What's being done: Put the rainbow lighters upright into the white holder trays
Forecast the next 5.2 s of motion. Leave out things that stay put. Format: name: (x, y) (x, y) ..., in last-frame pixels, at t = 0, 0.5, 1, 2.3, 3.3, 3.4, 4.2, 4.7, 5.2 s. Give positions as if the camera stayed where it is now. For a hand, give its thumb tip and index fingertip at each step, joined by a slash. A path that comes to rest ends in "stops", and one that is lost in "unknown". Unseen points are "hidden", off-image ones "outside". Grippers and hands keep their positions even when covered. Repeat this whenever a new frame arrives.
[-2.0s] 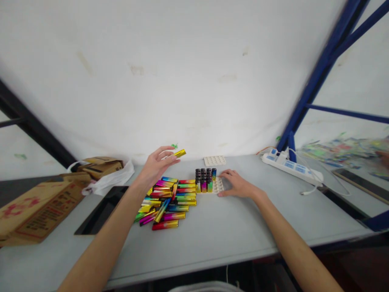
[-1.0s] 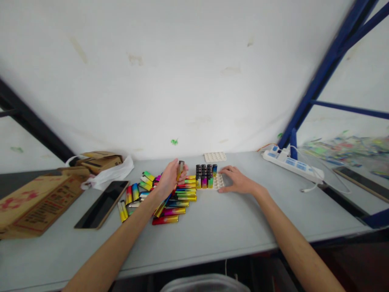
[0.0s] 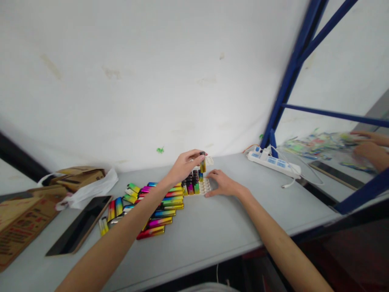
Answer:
silver and gold lighter: (203, 162) (201, 174) stops
red and gold lighter: hidden hidden hidden (180, 180) (163, 178) (166, 179) (164, 179) (167, 178) (192, 169)
left hand: (204, 158)/(206, 158) (202, 176)/(204, 176) (205, 177)/(208, 172) (175, 183)/(175, 181) (169, 168)/(167, 163) (174, 173)/(174, 168) (173, 173)/(168, 184) (173, 173)/(171, 184) (197, 158)/(197, 166)

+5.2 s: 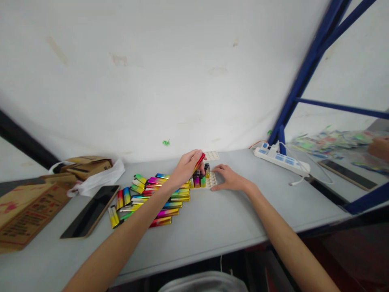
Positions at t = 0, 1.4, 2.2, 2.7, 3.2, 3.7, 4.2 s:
red and gold lighter: (199, 162) (208, 173) (208, 173) (208, 173) (208, 173) (208, 173) hidden
blue and gold lighter: (162, 176) hidden (170, 156) (174, 170) (174, 173) (195, 163) (208, 175)
left hand: (205, 151)/(205, 160) (186, 165)/(187, 163) (170, 157)/(169, 156) (175, 160)/(179, 170) (175, 166)/(175, 175) (198, 162)/(199, 164) (212, 176)/(213, 174)

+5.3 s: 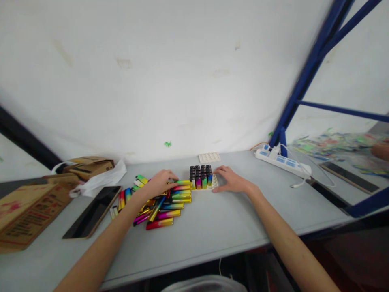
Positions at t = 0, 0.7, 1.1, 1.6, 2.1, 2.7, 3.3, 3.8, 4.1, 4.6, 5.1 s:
green and gold lighter: hidden (170, 172) (170, 175) (178, 171) (213, 178) (210, 181) stops
red and gold lighter: (182, 183) (182, 183) (182, 183) (182, 183) (182, 183) (182, 183) (182, 183) (181, 187) (174, 167) (176, 175) (175, 173)
left hand: (179, 186)/(178, 182) (173, 162)/(175, 168) (172, 170)/(171, 180) (182, 163)/(183, 167) (214, 177)/(214, 175) (210, 181)/(211, 180) (188, 172)/(189, 170) (181, 188)/(177, 186) (173, 161)/(171, 162) (179, 166)/(177, 181) (175, 161)/(179, 172)

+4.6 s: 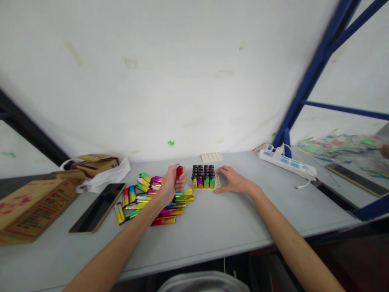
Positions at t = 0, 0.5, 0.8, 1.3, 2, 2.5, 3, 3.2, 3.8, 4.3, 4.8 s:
red and gold lighter: (179, 173) (178, 171) (211, 162) (217, 169) stops
blue and gold lighter: hidden hidden hidden hidden hidden (182, 190) (175, 164) (180, 171) (177, 178) (178, 173) (207, 155)
left hand: (183, 164)/(180, 178) (178, 159)/(182, 170) (216, 152)/(216, 156) (218, 167)/(220, 168) (189, 171)/(188, 171) (183, 192)/(182, 191) (177, 161)/(177, 161) (185, 169)/(185, 169) (180, 173)/(177, 183) (181, 169)/(179, 178) (210, 155)/(211, 157)

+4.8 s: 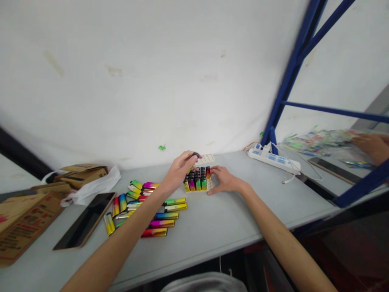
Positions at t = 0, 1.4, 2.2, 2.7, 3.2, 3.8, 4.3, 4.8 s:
blue and gold lighter: (196, 158) (208, 174) (208, 174) (208, 174) (208, 174) (208, 174) hidden hidden
magenta and gold lighter: hidden hidden (154, 169) (165, 174) (164, 179) (177, 171) (209, 174) (209, 176)
left hand: (198, 158)/(201, 160) (208, 168)/(213, 163) (159, 174)/(158, 171) (171, 168)/(170, 172) (166, 172)/(164, 183) (183, 166)/(183, 169) (211, 174)/(212, 172) (212, 175)/(214, 175)

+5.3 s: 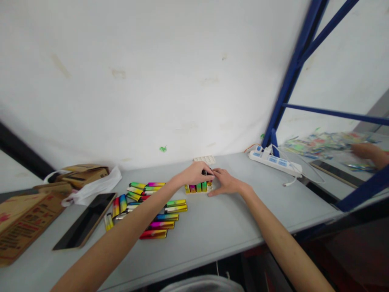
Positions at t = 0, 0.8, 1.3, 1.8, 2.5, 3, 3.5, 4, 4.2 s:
silver and gold lighter: (109, 222) (109, 222) (109, 222) (109, 222) (158, 182) (173, 182) (173, 180) (176, 174) (196, 171)
left hand: (215, 177)/(214, 181) (141, 183)/(138, 176) (110, 209)/(91, 219) (108, 213)/(98, 208) (164, 181)/(166, 183) (179, 172)/(175, 185) (181, 176)/(175, 187) (183, 165)/(182, 173) (201, 161)/(202, 170)

